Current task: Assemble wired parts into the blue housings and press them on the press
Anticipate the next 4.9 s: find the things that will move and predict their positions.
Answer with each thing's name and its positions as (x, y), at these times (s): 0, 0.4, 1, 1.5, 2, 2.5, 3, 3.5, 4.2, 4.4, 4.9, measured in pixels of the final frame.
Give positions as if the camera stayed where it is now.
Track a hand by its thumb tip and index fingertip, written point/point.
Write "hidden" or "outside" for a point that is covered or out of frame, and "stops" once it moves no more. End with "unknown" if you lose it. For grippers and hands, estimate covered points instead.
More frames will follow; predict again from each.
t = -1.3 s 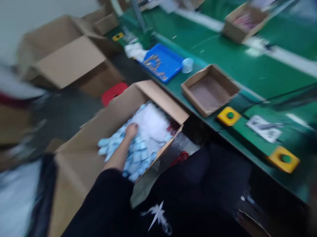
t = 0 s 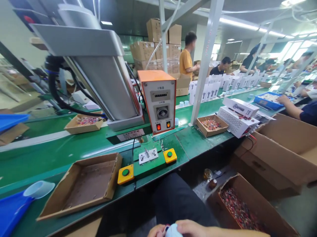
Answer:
light blue plastic housing: (173, 232) (188, 235) (190, 224) (194, 195) (177, 208) (178, 212) (177, 211) (175, 214) (175, 219) (174, 220) (172, 224)
small part with pale wires: hidden hidden hidden (151, 227) (165, 236) (166, 227) (165, 230) (168, 234) (168, 226) (171, 220) (170, 225)
right hand: (178, 233)/outside outside/(173, 235) (180, 221)/(174, 221) (194, 203)/(185, 191) (175, 221)/(171, 199) (174, 226)/(172, 204) (174, 227)/(171, 204) (173, 227)/(169, 206) (172, 231)/(165, 214) (171, 230)/(164, 213) (170, 234)/(163, 217)

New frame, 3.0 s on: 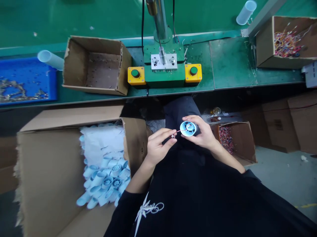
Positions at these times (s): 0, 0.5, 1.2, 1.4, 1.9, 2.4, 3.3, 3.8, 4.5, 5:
light blue plastic housing: (188, 128) (186, 129) (185, 132) (185, 132) (182, 134) (184, 132) (183, 131) (183, 132) (182, 140) (201, 87)
small part with pale wires: (174, 135) (176, 138) (177, 133) (180, 131) (179, 133) (179, 133) hidden hidden hidden hidden
left hand: (176, 138)/(176, 131) (179, 140)/(180, 135) (182, 132)/(179, 129) (181, 132)/(180, 128) (179, 133)/(178, 132) (182, 135)/(179, 131) (180, 130)/(178, 133) (180, 130)/(180, 130) (185, 137)/(180, 120) (115, 76)/(119, 77)
right hand: (182, 136)/(184, 121) (181, 135)/(182, 122) (179, 137)/(176, 125) (179, 136)/(176, 125) (178, 138)/(174, 126) (178, 137)/(175, 126) (177, 137)/(174, 126) (176, 139)/(175, 127) (178, 144)/(174, 135) (189, 99)/(200, 79)

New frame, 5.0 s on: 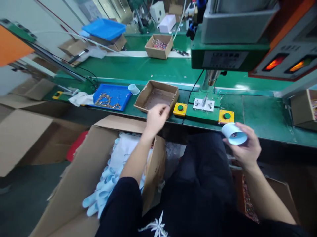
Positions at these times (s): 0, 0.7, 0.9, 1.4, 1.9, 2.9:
light blue plastic housing: (234, 134) (208, 96) (206, 93) (206, 99) stops
left hand: (170, 110)/(170, 110) (164, 108)/(168, 112) (162, 108)/(164, 112) (182, 113)/(183, 112) (185, 110)/(186, 111) (211, 93)/(205, 95)
right hand: (222, 141)/(236, 129) (201, 100)/(212, 87) (201, 99)/(212, 91) (210, 115)/(217, 106) (228, 120)/(225, 121) (230, 121)/(224, 120)

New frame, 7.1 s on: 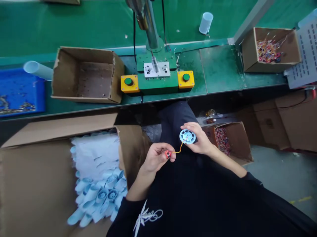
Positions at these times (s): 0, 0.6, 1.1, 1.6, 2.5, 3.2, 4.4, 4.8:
light blue plastic housing: (188, 136) (190, 136) (190, 128) (185, 138) (184, 139) (179, 138) (181, 137) (182, 137)
red part with yellow wires: (169, 154) (164, 158) (167, 155) (170, 153) (170, 152) (174, 145) hidden (181, 139)
left hand: (165, 158)/(171, 152) (160, 163)/(168, 156) (164, 160)/(171, 154) (168, 157)/(177, 151) (167, 156)/(176, 151) (178, 147)/(176, 141) (180, 140)/(180, 140) (183, 138)/(177, 132)
right hand: (182, 142)/(184, 130) (186, 153)/(188, 127) (185, 143)/(190, 124) (188, 153)/(186, 130) (186, 155)/(184, 132) (182, 151)/(175, 130) (181, 118)/(176, 122) (179, 117)/(173, 122)

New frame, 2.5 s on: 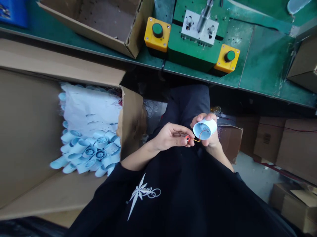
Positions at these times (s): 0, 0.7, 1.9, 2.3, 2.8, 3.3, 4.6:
light blue plastic housing: (205, 129) (198, 127) (194, 125) (195, 125) (195, 125) (196, 125) outside
red part with yellow wires: (189, 138) (191, 132) hidden (195, 127) hidden hidden hidden
left hand: (188, 143)/(193, 139) (195, 136)/(196, 129) (194, 128)/(193, 128) (197, 127)/(194, 118) (197, 128)/(203, 116) (196, 128)/(200, 117) (116, 35)/(118, 38)
right hand: (205, 148)/(206, 122) (201, 142)/(194, 116) (202, 105)/(192, 107) (200, 103)/(190, 106) (213, 104)/(199, 105) (212, 104)/(202, 103) (208, 6)/outside

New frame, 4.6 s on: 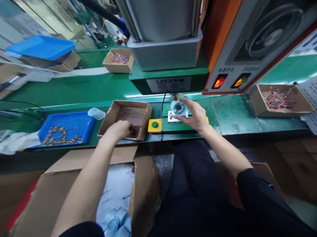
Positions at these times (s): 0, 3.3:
left hand: (131, 132)/(132, 132) (156, 134)/(154, 127)
right hand: (174, 117)/(178, 100) (204, 129)/(201, 130)

